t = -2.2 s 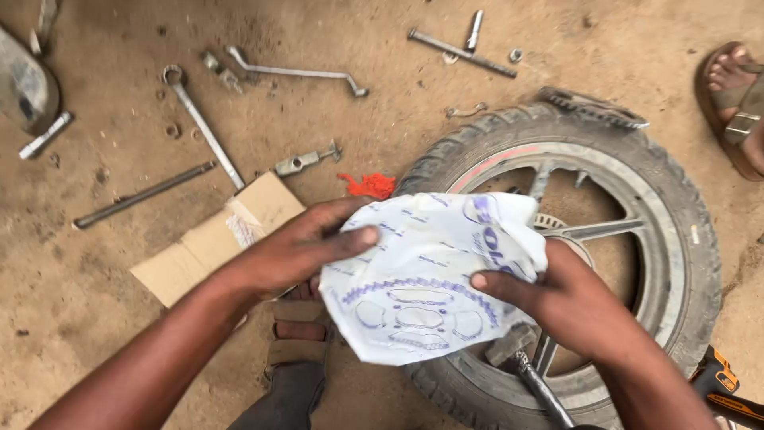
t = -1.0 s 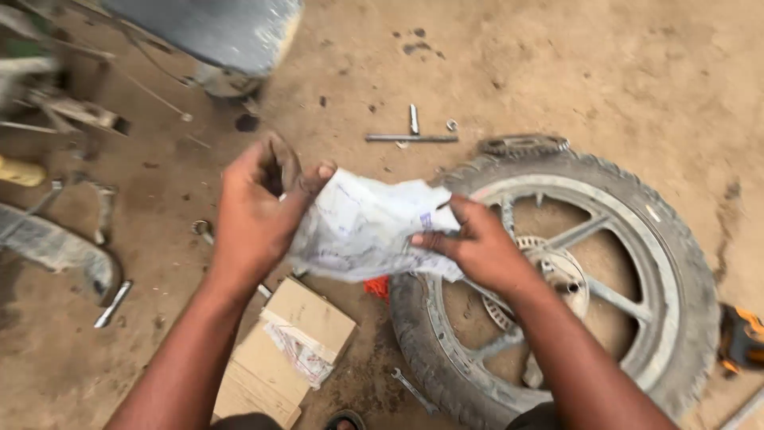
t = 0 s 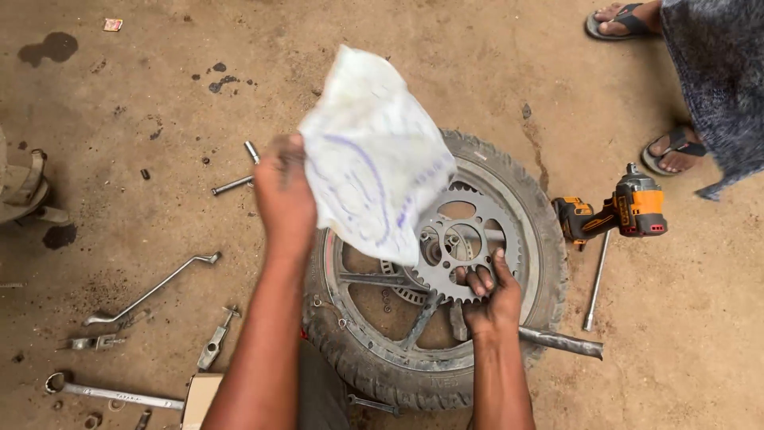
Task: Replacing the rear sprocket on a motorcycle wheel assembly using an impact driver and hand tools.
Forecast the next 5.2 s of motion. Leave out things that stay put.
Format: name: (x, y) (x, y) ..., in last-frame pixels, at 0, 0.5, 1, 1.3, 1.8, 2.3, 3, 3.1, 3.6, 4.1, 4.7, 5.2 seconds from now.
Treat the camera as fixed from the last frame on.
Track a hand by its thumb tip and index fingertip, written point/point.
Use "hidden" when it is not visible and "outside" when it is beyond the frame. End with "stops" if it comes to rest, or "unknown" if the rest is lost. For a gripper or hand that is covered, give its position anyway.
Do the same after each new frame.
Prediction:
white printed plastic bag: (372, 155) (115, 179) stops
new silver sprocket: (463, 242) (444, 239) (428, 232) (425, 245) (436, 251) (438, 247) (438, 248) (439, 249) (400, 240) stops
small steel nuts: hidden hidden hidden hidden hidden hidden hidden hidden (379, 305) (369, 281) (365, 286) (379, 282)
left hand: (297, 132)/(313, 144) (206, 174)/(205, 168) (391, 208)/(386, 190) (402, 227)/(389, 198) (419, 226)/(415, 197) (412, 232)/(409, 205) (418, 235)/(405, 214) (418, 236)/(404, 219) (353, 200)/(341, 187) (323, 218)/(318, 207) (327, 219)/(321, 204) (309, 217)/(303, 205)
right hand: (503, 250)/(491, 255) (490, 249)/(478, 259) (466, 249)/(461, 241) (450, 276)/(454, 265) (457, 286)/(465, 280) (457, 280)/(470, 276) (455, 284)/(466, 285) (457, 284)/(469, 287) (371, 302)/(376, 303) (365, 292)/(371, 270) (364, 295)/(363, 282) (374, 287)/(371, 285)

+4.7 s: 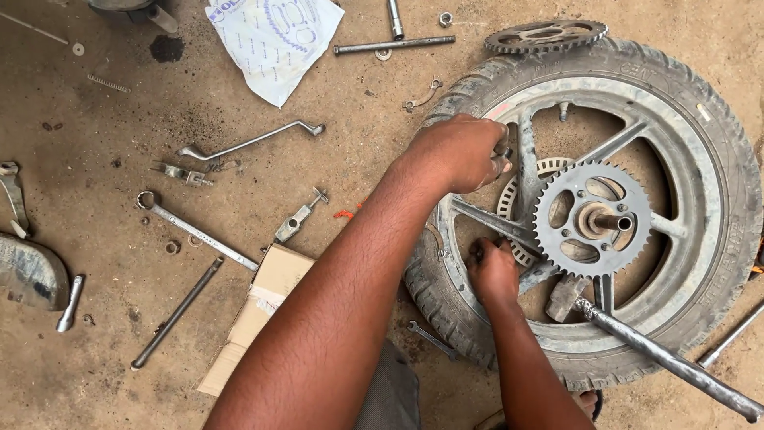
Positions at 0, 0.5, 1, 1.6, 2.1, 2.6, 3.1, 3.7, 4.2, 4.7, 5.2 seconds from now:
curved metal lock plate: (434, 236) (434, 236) (416, 257) (404, 274) (397, 278) (398, 282) (449, 311) (658, 304) (642, 351) (628, 291) (624, 292)
curved metal lock plate: (424, 98) (424, 98) (424, 98) (424, 98) (399, 125) (320, 133) (445, 150) (604, 210) (581, 226) (584, 224) hidden
orange mesh rag: (346, 214) (346, 214) (359, 248) (313, 301) stops
small steel nuts: (477, 251) (494, 251) (442, 277) (420, 305) (415, 305) (415, 306) hidden hidden hidden hidden hidden
left hand: (500, 174)/(494, 148) (479, 163)/(471, 142) (349, 278)/(358, 226) (359, 169)/(351, 156) (371, 140)/(378, 120) (329, 121)/(327, 123) (489, 173)/(473, 160) (701, 266)/(638, 233) (626, 267)/(622, 243) (615, 259)/(614, 230) (623, 253)/(619, 231)
right hand: (473, 260)/(477, 244) (485, 254)/(483, 251) (413, 271)/(438, 268) (411, 290)/(421, 292) (398, 291)/(413, 297) (402, 296)/(414, 299) (469, 292)/(458, 298) (641, 332)/(631, 321) (656, 346)/(641, 343) (615, 313)/(600, 312) (594, 308)/(581, 309)

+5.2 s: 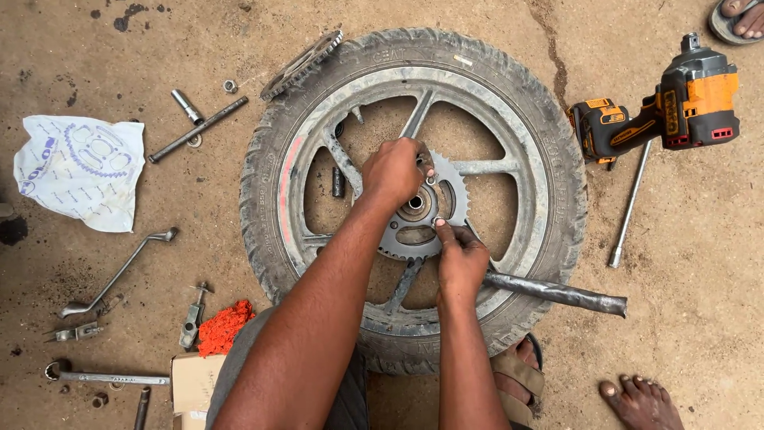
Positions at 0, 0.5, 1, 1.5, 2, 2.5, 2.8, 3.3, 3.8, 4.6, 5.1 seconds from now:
curved metal lock plate: (437, 201) (434, 205) (429, 205) (419, 201) stops
small steel nuts: hidden hidden hidden (469, 245) (455, 216) (447, 166) (451, 168) (451, 163) (450, 165) (455, 169) (490, 188)
left hand: (429, 172)/(422, 157) (431, 182)/(424, 161) (434, 180)/(426, 165) (414, 153)/(412, 142) (383, 178)/(380, 162) (359, 188)/(360, 171) (362, 189)/(362, 168) (363, 192)/(363, 170) (367, 189)/(367, 171) (371, 187)/(369, 174) (385, 188)/(382, 173)
right hand: (441, 224)/(440, 229) (442, 227)/(438, 239) (439, 233)/(450, 253) (473, 226)/(469, 227) (470, 199)/(458, 192) (446, 164)/(451, 159) (451, 169)/(454, 159) (449, 171)/(453, 159) (439, 166)/(456, 169) (440, 173)/(451, 159) (506, 188)/(504, 174)

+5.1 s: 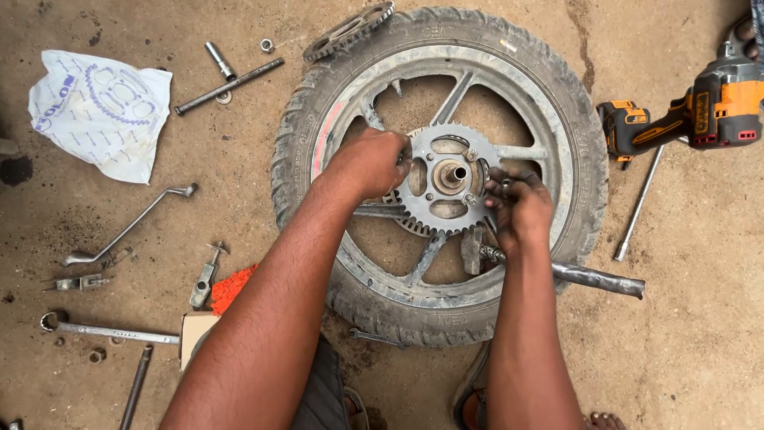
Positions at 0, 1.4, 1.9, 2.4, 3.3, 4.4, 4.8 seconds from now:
small steel nuts: (499, 183) (472, 204) (469, 205) (469, 204) (470, 206) hidden hidden
left hand: (408, 173)/(403, 159) (434, 187)/(434, 166) (426, 187)/(431, 165) (421, 183)/(426, 167) (406, 190)/(413, 164) (420, 171)/(409, 168) (400, 181)/(399, 179)
right hand: (514, 184)/(513, 171) (465, 207)/(472, 197) (461, 210)/(472, 201) (460, 206)/(480, 209) (464, 205)/(478, 204) (415, 217)/(415, 214) (421, 219)/(419, 216)

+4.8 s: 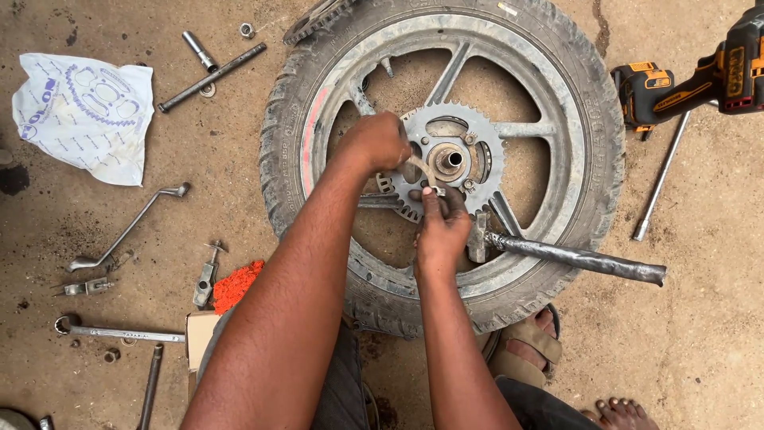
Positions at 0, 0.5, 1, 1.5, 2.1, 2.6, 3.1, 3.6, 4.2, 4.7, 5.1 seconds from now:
curved metal lock plate: (424, 170) (401, 195) (410, 170) (412, 167) (413, 170) (412, 168) (408, 165) (406, 169) (410, 172) hidden hidden
left hand: (402, 149)/(402, 147) (420, 184)/(418, 176) (415, 154)/(408, 149) (408, 154)/(401, 151) (414, 165)/(396, 150) (410, 185)/(397, 150) (411, 184)/(395, 151) (406, 181)/(398, 157) (406, 176)/(395, 153) (405, 176)/(403, 158) (418, 171)/(409, 145)
right hand: (425, 189)/(424, 186) (422, 186)/(444, 173) (417, 189)/(423, 186) (420, 192)/(427, 185) (429, 191)/(437, 191) (427, 190)/(433, 189) (429, 191)/(432, 194) (421, 194)/(432, 199) (410, 197)/(427, 206) (416, 202)/(431, 207) (435, 180)/(437, 186)

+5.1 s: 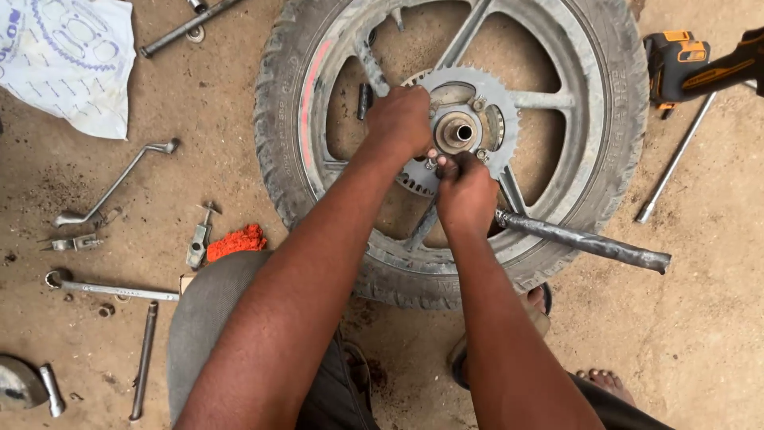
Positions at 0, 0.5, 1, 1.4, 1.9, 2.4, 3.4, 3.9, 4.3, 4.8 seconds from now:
left hand: (429, 147)/(420, 116) (423, 134)/(418, 116) (433, 147)/(422, 110) (415, 142)/(411, 117) (417, 168)/(413, 107) (419, 163)/(416, 124) (426, 168)/(414, 120) (424, 170)/(418, 100) (420, 168)/(416, 97) (423, 152)/(415, 102)
right hand: (448, 159)/(449, 165) (444, 161)/(447, 171) (452, 154)/(458, 159) (439, 165)/(445, 172) (436, 163)/(452, 171) (439, 172)/(451, 181) (440, 170)/(449, 175) (440, 165)/(446, 170) stops

